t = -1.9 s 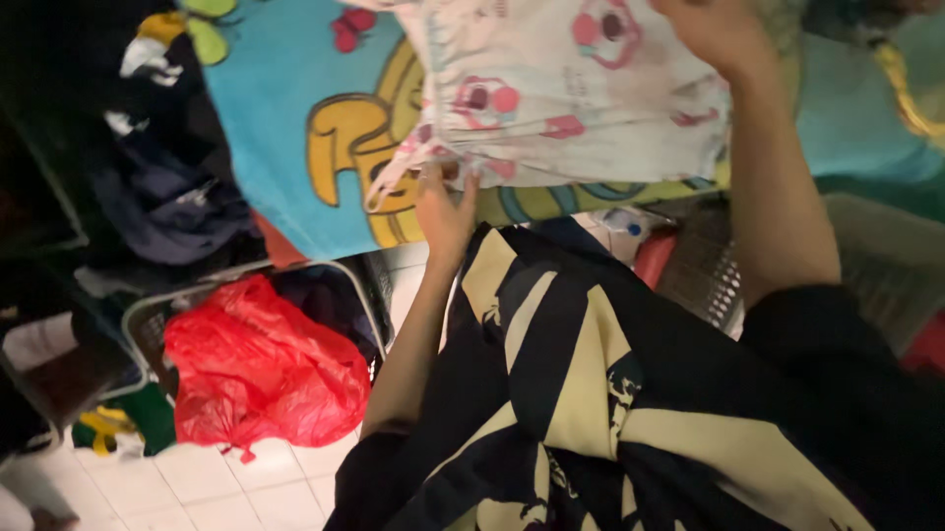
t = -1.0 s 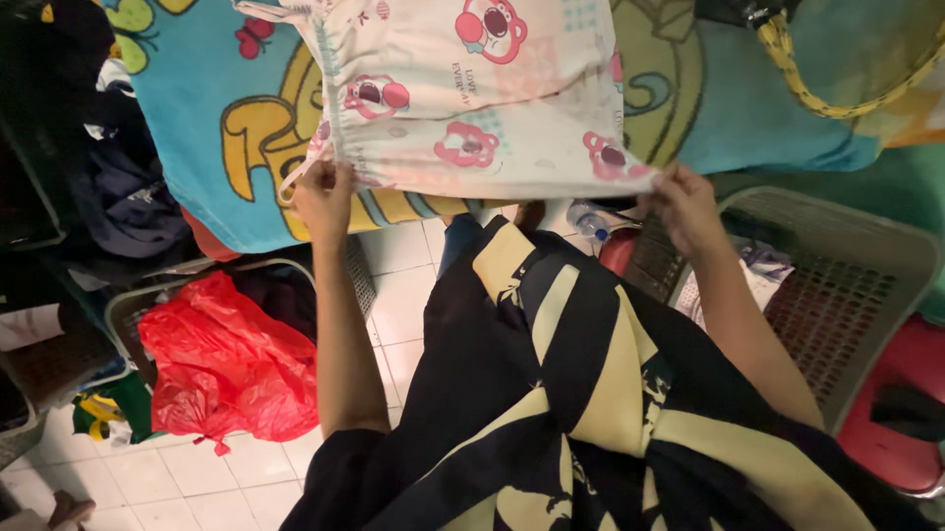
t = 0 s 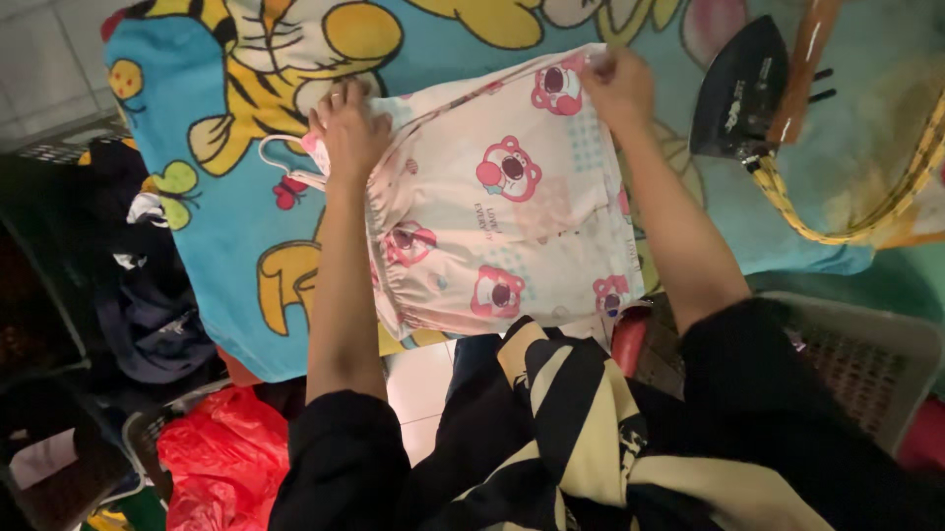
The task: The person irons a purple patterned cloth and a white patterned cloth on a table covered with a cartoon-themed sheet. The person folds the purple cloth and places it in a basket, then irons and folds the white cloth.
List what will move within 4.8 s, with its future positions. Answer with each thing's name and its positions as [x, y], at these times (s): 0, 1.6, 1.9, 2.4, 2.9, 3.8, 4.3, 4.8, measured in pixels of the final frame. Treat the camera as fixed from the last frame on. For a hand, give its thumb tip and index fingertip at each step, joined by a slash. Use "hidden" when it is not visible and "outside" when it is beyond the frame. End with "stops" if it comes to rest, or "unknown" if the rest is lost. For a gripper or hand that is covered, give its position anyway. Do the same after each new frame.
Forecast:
white camisole with pink bear print: [495, 199] [484, 188] [483, 189] [481, 199] [478, 197] [473, 187] [488, 195] [473, 220]
black iron with wooden handle: [753, 89] [753, 89] [753, 89] [753, 89] [753, 89] [438, 186] [581, 133] [572, 235]
left hand: [384, 116]/[364, 87] [359, 142]/[342, 124] [390, 179]/[383, 145] [407, 284]/[385, 280] [389, 284]/[369, 281] [290, 135]/[283, 144] [404, 229]/[384, 222] [370, 250]/[350, 246]

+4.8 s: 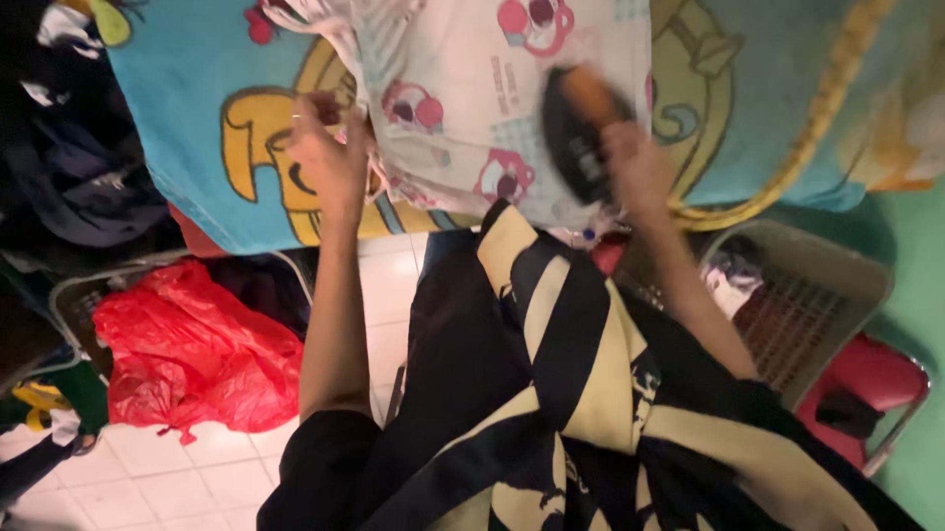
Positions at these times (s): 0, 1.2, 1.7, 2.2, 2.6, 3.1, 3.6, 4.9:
white camisole with pink bear print: [487, 89] [499, 92] [493, 57] [500, 33] [491, 44] [481, 40] [492, 34] [491, 37]
black iron with wooden handle: [586, 130] [796, 67] stops
left hand: [357, 113]/[334, 103] [378, 206]/[375, 187] [358, 100]/[348, 100] [370, 122]/[368, 127] [365, 135]/[348, 133] [330, 56]/[295, 40] unknown
right hand: [608, 124]/[609, 132] [654, 199]/[656, 193] [657, 41]/[659, 34] [406, 137]/[399, 84] [469, 182]/[456, 169] [391, 115]/[410, 85] [431, 133]/[437, 103] outside

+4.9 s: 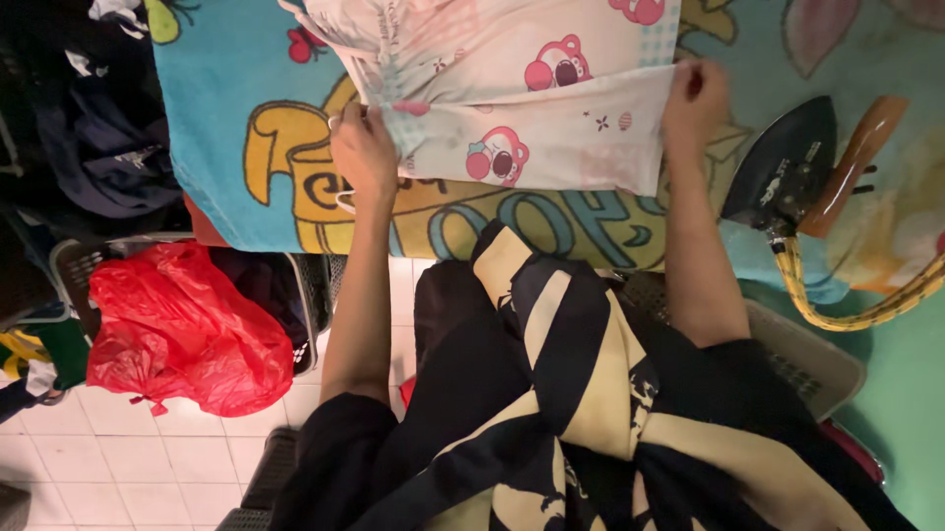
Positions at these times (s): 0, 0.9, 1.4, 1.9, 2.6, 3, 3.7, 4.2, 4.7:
white camisole with pink bear print: [517, 89] [514, 90] [526, 70] [518, 60] [504, 102] [504, 102] [510, 107] [505, 101] [505, 101]
black iron with wooden handle: [797, 165] [797, 165] [797, 165] [797, 165] [797, 165] [797, 165] [797, 165] [797, 165] [729, 114]
left hand: [378, 108]/[368, 110] [369, 117]/[352, 126] [422, 66]/[410, 38] outside [359, 84]/[341, 72] [359, 87]/[334, 78] [533, 199]/[544, 181] [561, 215]/[592, 181] [357, 41]/[312, 43]
right hand: [685, 55]/[692, 67] [666, 180]/[678, 188] [662, 27]/[677, 23] outside [656, 103]/[677, 70] [628, 140]/[649, 106] [658, 176]/[675, 190] [756, 193]/[801, 179] [781, 105]/[757, 123]

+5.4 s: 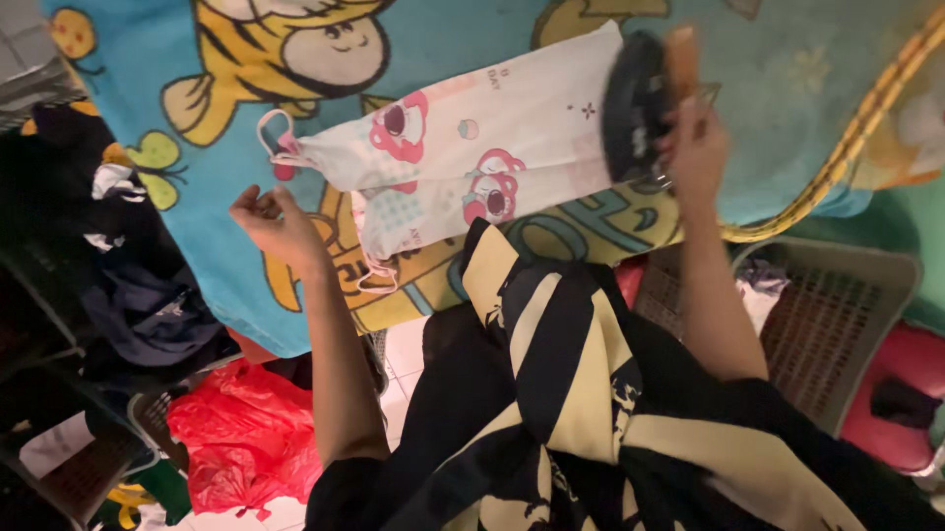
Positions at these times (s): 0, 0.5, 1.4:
white camisole with pink bear print: [472, 148] [472, 148] [410, 166]
black iron with wooden handle: [647, 106] [780, 52] [746, 88]
left hand: [280, 186]/[257, 187] [555, 199]/[557, 150] [351, 133]/[335, 111]
right hand: [689, 99]/[668, 119] [712, 78]/[775, 54] [379, 227]/[364, 174]

